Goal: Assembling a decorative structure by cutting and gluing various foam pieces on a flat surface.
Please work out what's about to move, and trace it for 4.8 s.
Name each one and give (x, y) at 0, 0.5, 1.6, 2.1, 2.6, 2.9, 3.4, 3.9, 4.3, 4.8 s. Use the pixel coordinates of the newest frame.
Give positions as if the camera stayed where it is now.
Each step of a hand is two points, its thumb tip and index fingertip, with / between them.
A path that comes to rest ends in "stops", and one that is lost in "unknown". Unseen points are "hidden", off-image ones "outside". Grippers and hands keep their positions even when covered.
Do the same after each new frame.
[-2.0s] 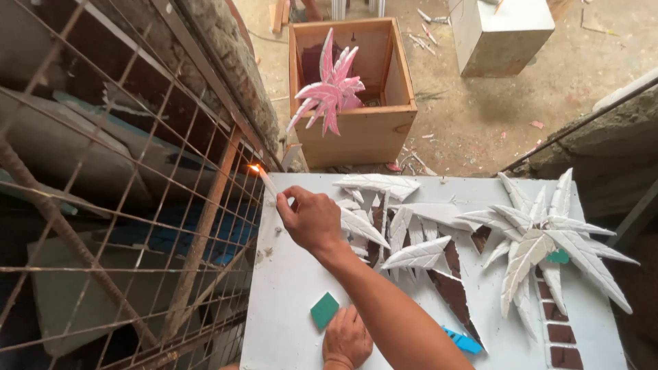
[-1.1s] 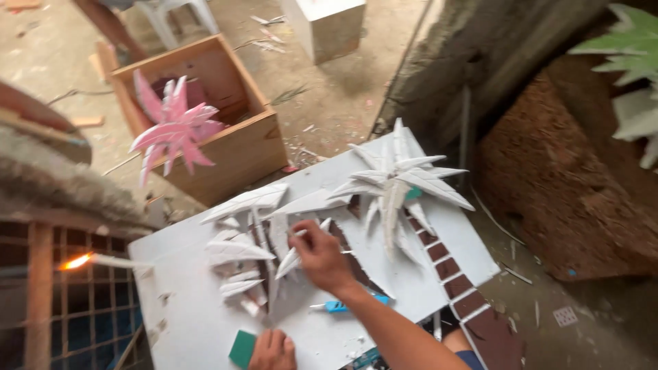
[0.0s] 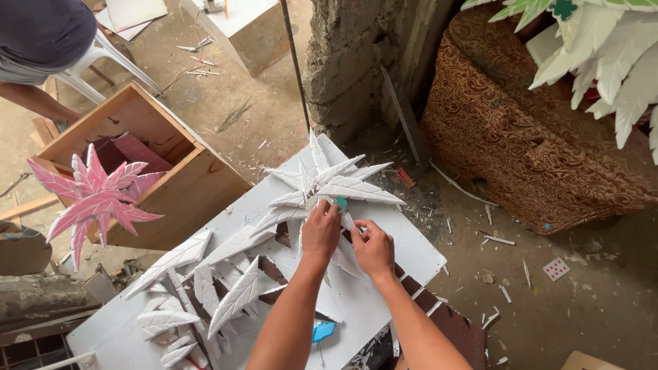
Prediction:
foam palm tree: (339, 211) (338, 211) (337, 211) (342, 222) (336, 227) (336, 227) (337, 226) (346, 218) stops
glue stick: (359, 230) (357, 225) (361, 231) (354, 304) (343, 314) (349, 325) stops
left hand: (338, 217)/(335, 211) (337, 213)/(335, 211) (336, 214)/(339, 210) (320, 243)/(319, 228) outside outside outside stops
right hand: (355, 229)/(355, 226) (352, 227)/(351, 224) (358, 232)/(357, 231) (359, 311)/(359, 302) (355, 317)/(354, 304) (365, 298)/(366, 286) (366, 289)/(376, 258) (385, 267)/(387, 247) (449, 253)/(457, 242) unknown

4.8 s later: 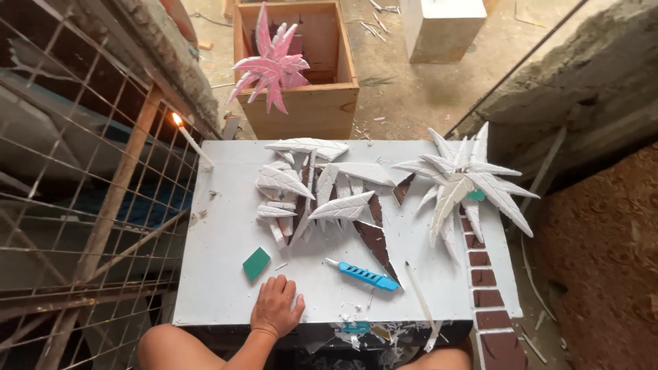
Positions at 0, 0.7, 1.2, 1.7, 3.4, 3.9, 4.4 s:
foam palm tree: (469, 211) (470, 212) (464, 208) (341, 225) hidden hidden hidden
left hand: (301, 295)/(291, 293) (319, 283)/(309, 285) (320, 282)/(310, 283) (316, 291)/(309, 285) (319, 283)/(308, 286) (320, 290)/(309, 286) (321, 295)/(311, 287)

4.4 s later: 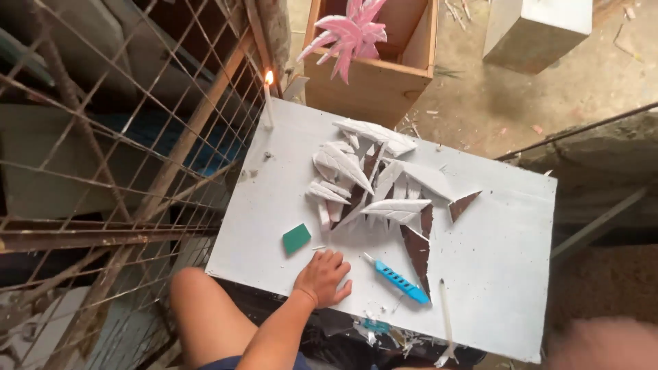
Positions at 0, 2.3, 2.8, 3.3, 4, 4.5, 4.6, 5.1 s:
blue utility knife: (399, 282) (399, 282) (399, 282) (399, 282) (399, 282) (399, 282) (404, 278) (419, 294)
curved white foam leaf: (377, 136) (496, 188) (491, 226) (472, 222) stops
plain triangular foam piece: (427, 177) (427, 177) (427, 177) (427, 177) (398, 185) (413, 188) stops
left hand: (350, 282)/(342, 271) (353, 288)/(347, 273) (355, 278)/(345, 266) (352, 279)/(343, 268) (355, 278)/(344, 268) (355, 287)/(350, 280) (359, 298)/(358, 293) (296, 253)/(293, 228)
right hand: (594, 290)/(577, 287) (489, 195)/(505, 195) (489, 227)/(509, 230) (464, 227)/(489, 216) (407, 194)/(400, 177) (417, 274)/(417, 262) (406, 290)/(407, 278) (434, 309)/(423, 289)

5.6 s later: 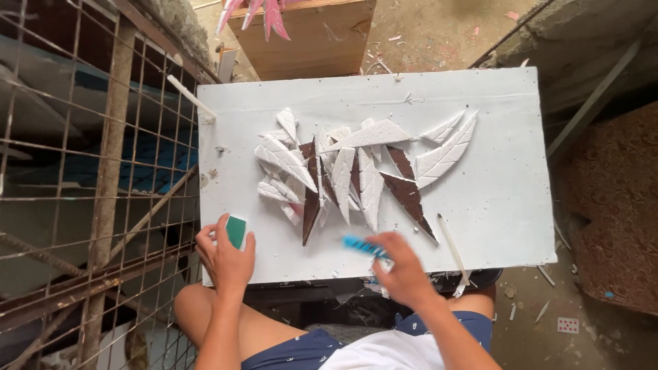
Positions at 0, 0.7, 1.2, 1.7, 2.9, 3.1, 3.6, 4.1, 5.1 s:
glue stick: (452, 247) (450, 237) (405, 240) (294, 247) stops
blue utility knife: (367, 249) (496, 211) stops
curved white foam leaf: (447, 154) (447, 154) (447, 154) (447, 154) (426, 155) (428, 152) (430, 152) stops
plain triangular foam piece: (372, 136) (372, 136) (372, 136) (372, 136) (382, 144) (388, 139) (264, 150) (309, 146) (354, 132)
left hand: (251, 238)/(227, 219) (326, 202)/(318, 177) (285, 194)/(274, 174) (353, 180)/(349, 154) (373, 161)/(371, 132) (376, 155)/(374, 130) (286, 163)/(279, 163) (325, 153)/(322, 151) (356, 155)/(352, 150)
right hand: (382, 260)/(368, 240) (448, 246)/(454, 239) (340, 278)/(337, 271) (411, 195)/(414, 185) (417, 186)/(425, 170) (412, 184)/(424, 164) (414, 183)/(427, 164) (419, 181)/(433, 163) (425, 178)/(440, 163)

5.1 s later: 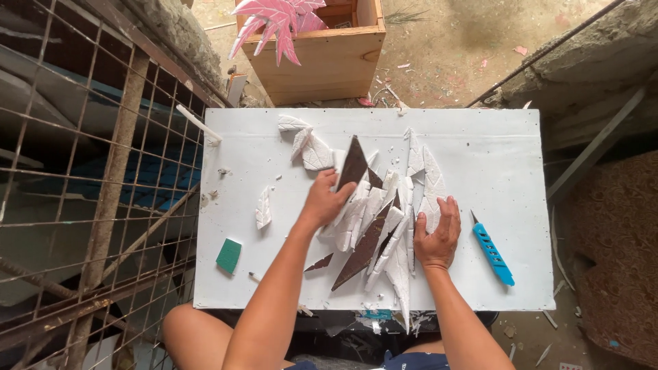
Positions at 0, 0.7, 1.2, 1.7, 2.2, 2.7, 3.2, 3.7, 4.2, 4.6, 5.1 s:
curved white foam leaf: (433, 190) (433, 189) (434, 191) (435, 193) (431, 201) (427, 194) (425, 193) (424, 192) (420, 199) (415, 209) (415, 209)
plain triangular foam piece: (353, 166) (315, 127) (348, 138) (401, 148) (446, 165) (296, 161) (286, 162) (317, 141) (420, 184) (594, 240) (556, 235)
left hand: (354, 188)/(351, 183) (333, 144)/(304, 123) (343, 160)/(341, 133) (379, 149)/(397, 130) (449, 187)/(454, 143) (308, 176)/(299, 146) (325, 178)/(316, 141) (326, 155)/(309, 130) (433, 197)/(411, 169) (364, 225)/(363, 219) (361, 259)/(351, 238)
right hand: (422, 214)/(438, 200) (424, 216)/(438, 202) (427, 216)/(439, 202) (430, 217)/(439, 204) (428, 218)/(438, 205) (426, 218)/(436, 204) (426, 218)/(437, 204) (425, 217)/(436, 204) (446, 236)/(453, 207) (580, 256)/(601, 253) (451, 235)/(458, 223)

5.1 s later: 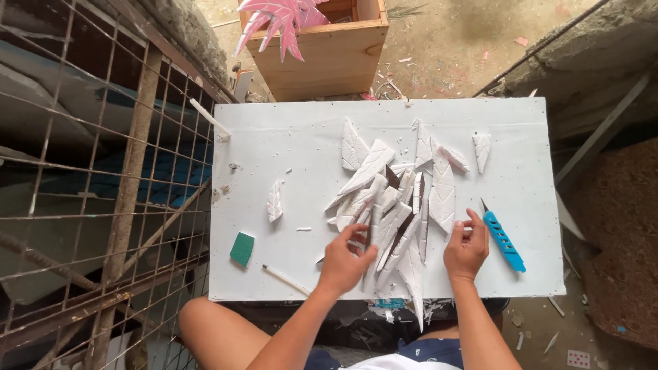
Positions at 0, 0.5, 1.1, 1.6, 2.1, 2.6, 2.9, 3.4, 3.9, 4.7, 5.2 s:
long brown-backed foam leaf: (374, 231) (286, 163) (293, 167) (309, 166) (306, 166) (308, 167) (310, 166) (306, 169) (324, 173) (334, 165) (334, 165)
small white foam leaf: (275, 201) (287, 203) (304, 206) (305, 209) (306, 211) (306, 211) (306, 211) (306, 211) (306, 211) hidden hidden
pointed white foam leaf: (365, 172) (365, 172) (365, 172) (365, 172) (365, 172) (370, 158) (443, 120) (368, 138) (412, 152) (397, 157) (392, 154)
left hand: (374, 247)/(364, 227) (289, 172)/(283, 167) (312, 209)/(298, 193) (320, 179)/(314, 159) (307, 182)/(295, 164) (297, 181)/(294, 166) (297, 179)/(295, 165) (296, 177)/(295, 166) (309, 175)/(313, 165) (329, 195)/(324, 169) (331, 199)/(329, 177)
right hand: (462, 222)/(468, 210) (457, 224)/(465, 215) (457, 224)/(464, 215) (457, 225)/(464, 216) (453, 190)/(459, 176) (374, 169)/(371, 154) (449, 105)/(456, 109) (383, 116)/(388, 114) (424, 129)/(428, 127) (409, 141)/(425, 116) (393, 161)/(399, 142)

